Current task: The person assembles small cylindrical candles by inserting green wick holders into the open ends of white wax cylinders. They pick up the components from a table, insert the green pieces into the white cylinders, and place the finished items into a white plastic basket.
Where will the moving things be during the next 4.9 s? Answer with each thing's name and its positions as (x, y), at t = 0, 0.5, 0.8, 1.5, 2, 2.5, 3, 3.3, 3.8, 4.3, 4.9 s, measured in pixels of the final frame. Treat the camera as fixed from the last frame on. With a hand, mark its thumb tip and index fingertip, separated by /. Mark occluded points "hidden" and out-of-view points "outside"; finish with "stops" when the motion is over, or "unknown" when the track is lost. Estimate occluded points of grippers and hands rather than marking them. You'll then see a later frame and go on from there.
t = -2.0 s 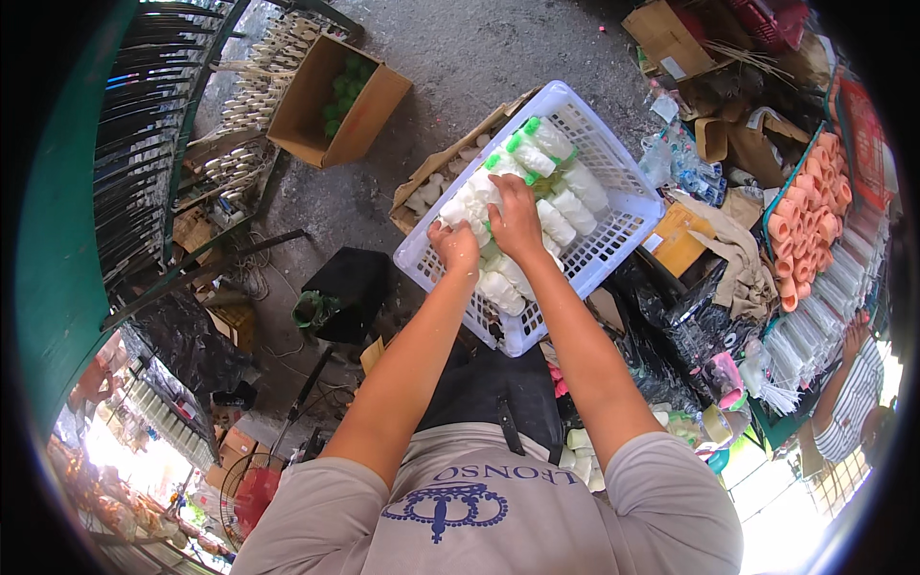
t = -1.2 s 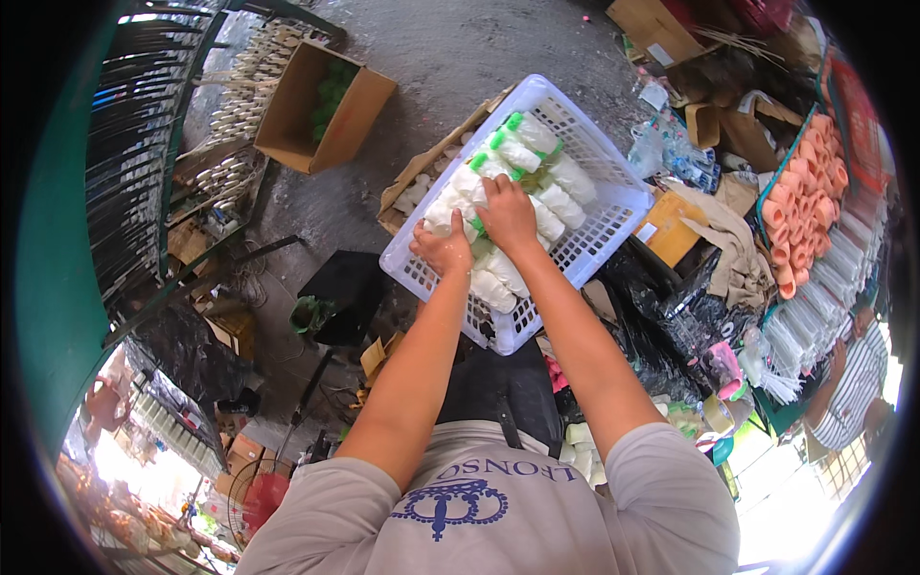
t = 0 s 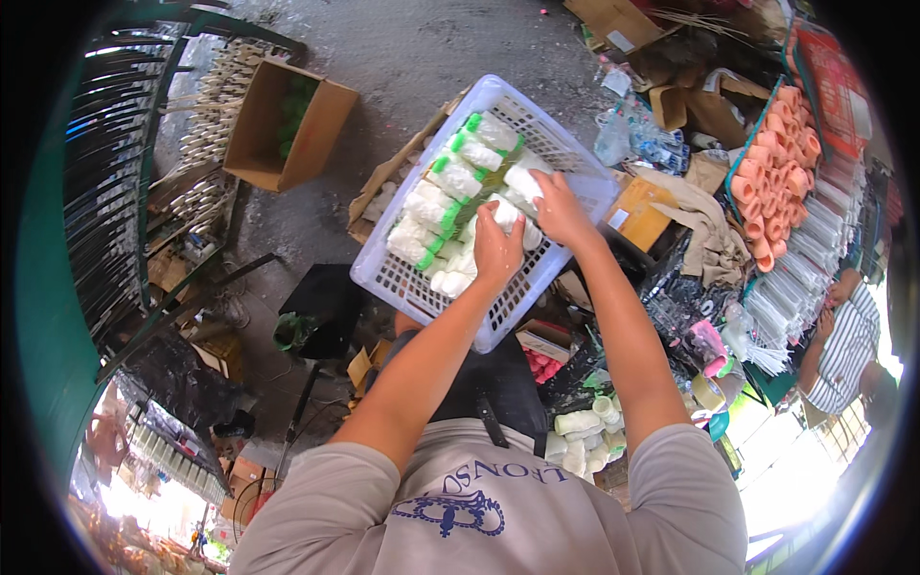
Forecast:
white ribbed wax cylinder: hidden hidden hidden (481, 491) (481, 491) (481, 481) (502, 502) (513, 496) (497, 511) (425, 363) (437, 236)
white ribbed wax cylinder: hidden hidden hidden (517, 501) (517, 501) (517, 501) (517, 501) (517, 501) (517, 501) (517, 501) (601, 486)
left hand: (522, 220)/(497, 206) (512, 210)/(488, 201) (518, 219)/(506, 202) (562, 469)/(579, 431) (514, 460)/(512, 451) (513, 486)/(512, 479) (509, 508)/(504, 496) (516, 501)/(515, 489) (504, 516)/(515, 497) (440, 355)/(447, 331) (458, 244)/(433, 223)
right hand: (537, 205)/(532, 173) (533, 192)/(548, 159) (502, 246)/(511, 216) (571, 453)/(578, 410) (485, 509)/(492, 498) (471, 479)/(470, 482) (492, 520)/(489, 506) (501, 502)/(497, 489) (526, 503)/(529, 485) (518, 471)/(521, 475) (605, 497)/(609, 475)

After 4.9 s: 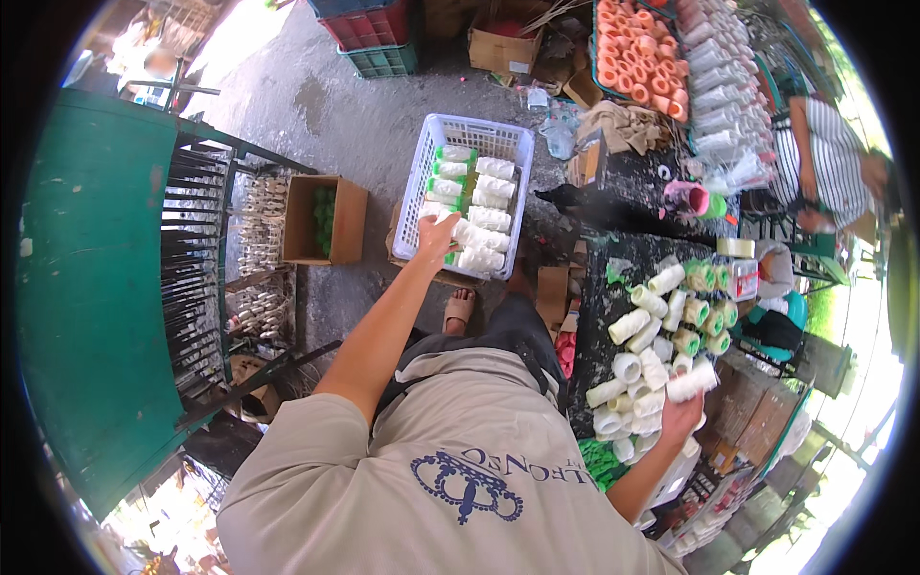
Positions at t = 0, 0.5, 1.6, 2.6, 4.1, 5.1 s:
white ribbed wax cylinder: (443, 220) (493, 216) (500, 191) (506, 176) stops
white ribbed wax cylinder: (691, 381) (544, 148) (493, 164) (500, 158) stops
left hand: (456, 216)/(440, 220) (483, 207)/(469, 212) (490, 187)/(482, 178) (486, 161)/(481, 163) (474, 215)/(478, 223) (463, 223)/(468, 236)
right hand: (702, 390)/(695, 370) (546, 153)/(546, 137) (504, 166)/(498, 155) (490, 194)/(503, 183) (504, 230)/(512, 205) (501, 234)/(508, 209)

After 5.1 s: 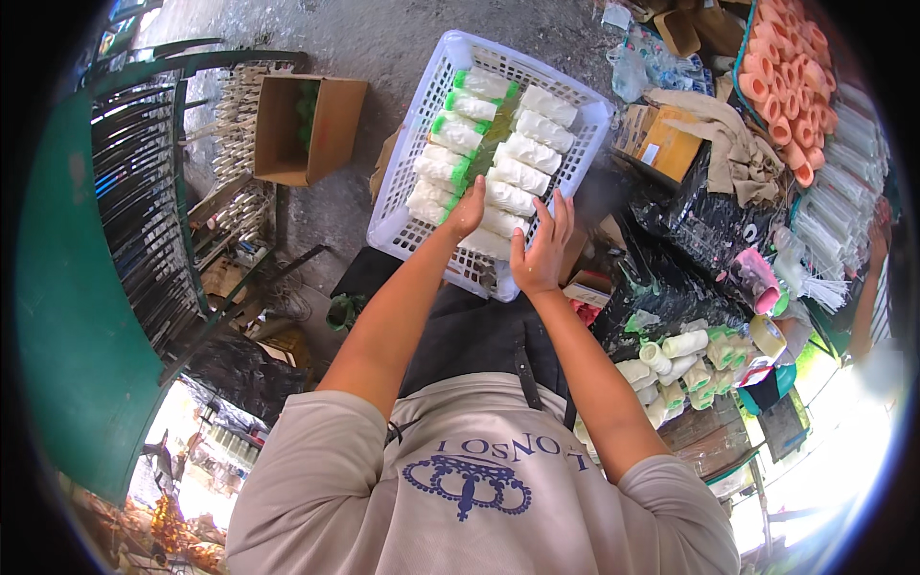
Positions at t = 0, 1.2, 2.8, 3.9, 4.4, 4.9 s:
left hand: (477, 174)/(481, 181) (453, 163)/(480, 181) (468, 175)/(494, 203) (467, 184)/(485, 204) (468, 181)/(483, 202) (497, 190)/(501, 199)
right hand: (520, 231)/(540, 201) (485, 198)/(494, 194) (478, 232)/(488, 221) (485, 252)/(479, 246) (476, 244)/(479, 242) (495, 210)/(483, 211)

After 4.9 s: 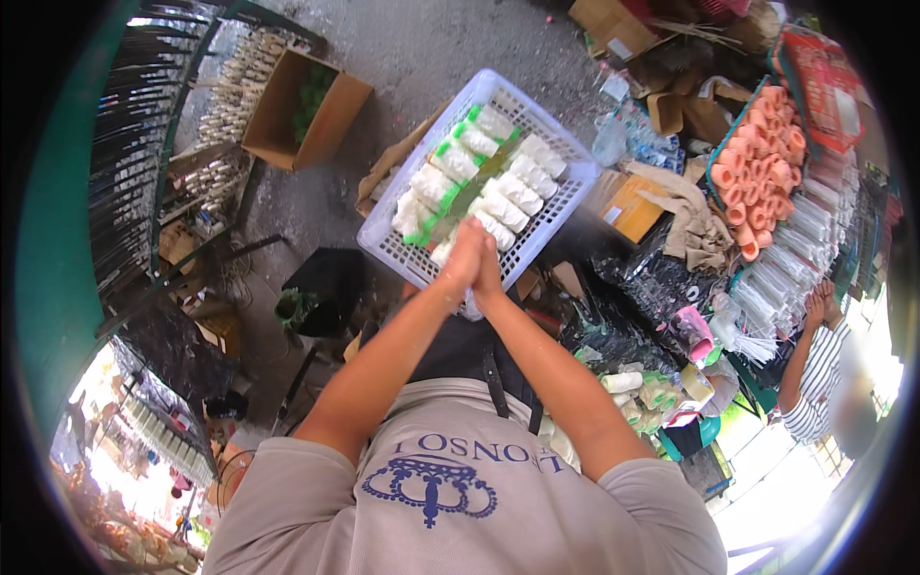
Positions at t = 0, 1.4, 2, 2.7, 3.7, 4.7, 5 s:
cream cylinder with green insert: hidden (607, 432) (607, 432) (607, 432) (609, 423) (619, 457) (598, 489)
left hand: (481, 218)/(479, 227) (533, 357)/(531, 357) (561, 433)/(561, 421) (588, 407)/(609, 410) (602, 398)/(614, 399) (633, 438)/(634, 432) (616, 471)/(607, 460)
right hand: (476, 236)/(463, 235) (529, 413)/(541, 396) (491, 467)/(488, 463) (455, 479)/(454, 474) (451, 477)/(450, 472) (348, 390)/(343, 384) (423, 450)/(421, 443)

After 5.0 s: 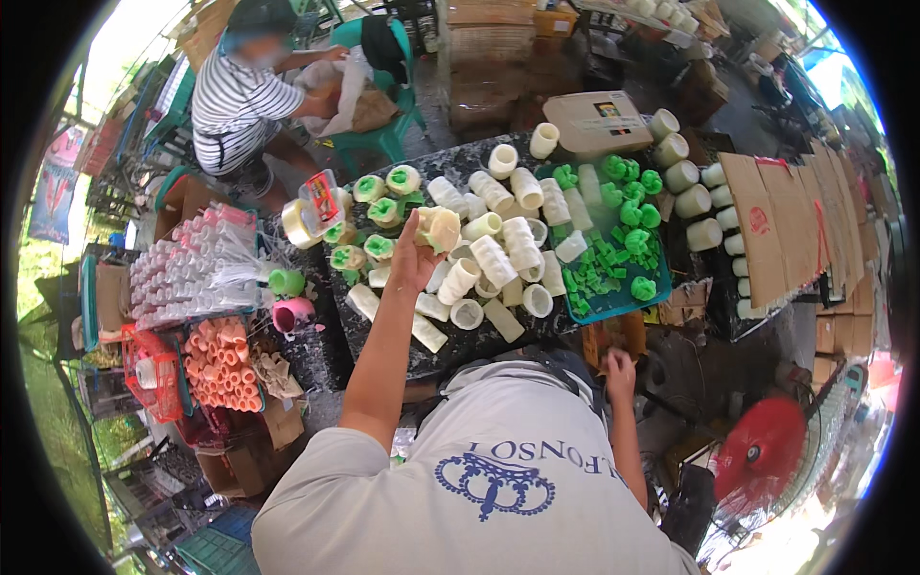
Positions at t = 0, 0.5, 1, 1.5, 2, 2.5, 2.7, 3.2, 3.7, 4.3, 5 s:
cream cylinder with green insert: (437, 229) (547, 261) (601, 276) (608, 277) (621, 272) (588, 265) (585, 270) (587, 271) (578, 274) (577, 277) (591, 268)
left hand: (414, 214)/(428, 214) (543, 269)/(518, 241) (591, 259)/(577, 272) (607, 281)/(590, 256) (602, 261)/(604, 252) (550, 250)/(574, 245) (537, 253)/(564, 244) (557, 254)/(569, 244) (535, 252)/(550, 247) (539, 254)/(555, 253) (562, 260)/(572, 249)
right hand: (608, 353)/(606, 353) (564, 246)/(547, 249) (607, 266)/(591, 268) (609, 266)/(592, 265) (613, 254)/(595, 259) (594, 240)/(565, 246) (584, 253)/(571, 238) (570, 244)/(544, 245) (566, 251)/(545, 252) (563, 272)/(545, 257) (572, 258)/(554, 251)

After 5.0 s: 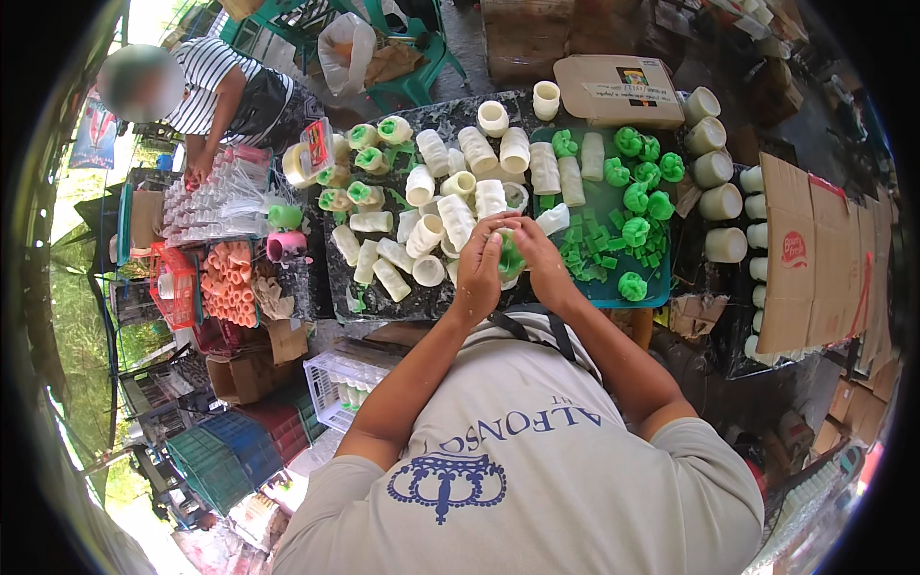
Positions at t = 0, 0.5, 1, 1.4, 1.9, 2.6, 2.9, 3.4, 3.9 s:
left hand: (499, 236)/(518, 227) (511, 244)/(523, 232) (504, 244)/(512, 229) (493, 228)/(508, 220) (487, 232)/(507, 220) (482, 228)/(510, 230) (491, 229)/(510, 228) (507, 241)/(511, 233) (501, 238)/(514, 234)
right hand: (517, 236)/(503, 225) (524, 241)/(508, 232) (522, 241)/(497, 228) (512, 250)/(502, 228) (522, 235)/(506, 224) (521, 244)/(515, 240) (516, 256)/(504, 235) (522, 257)/(503, 232) (527, 246)/(507, 234)

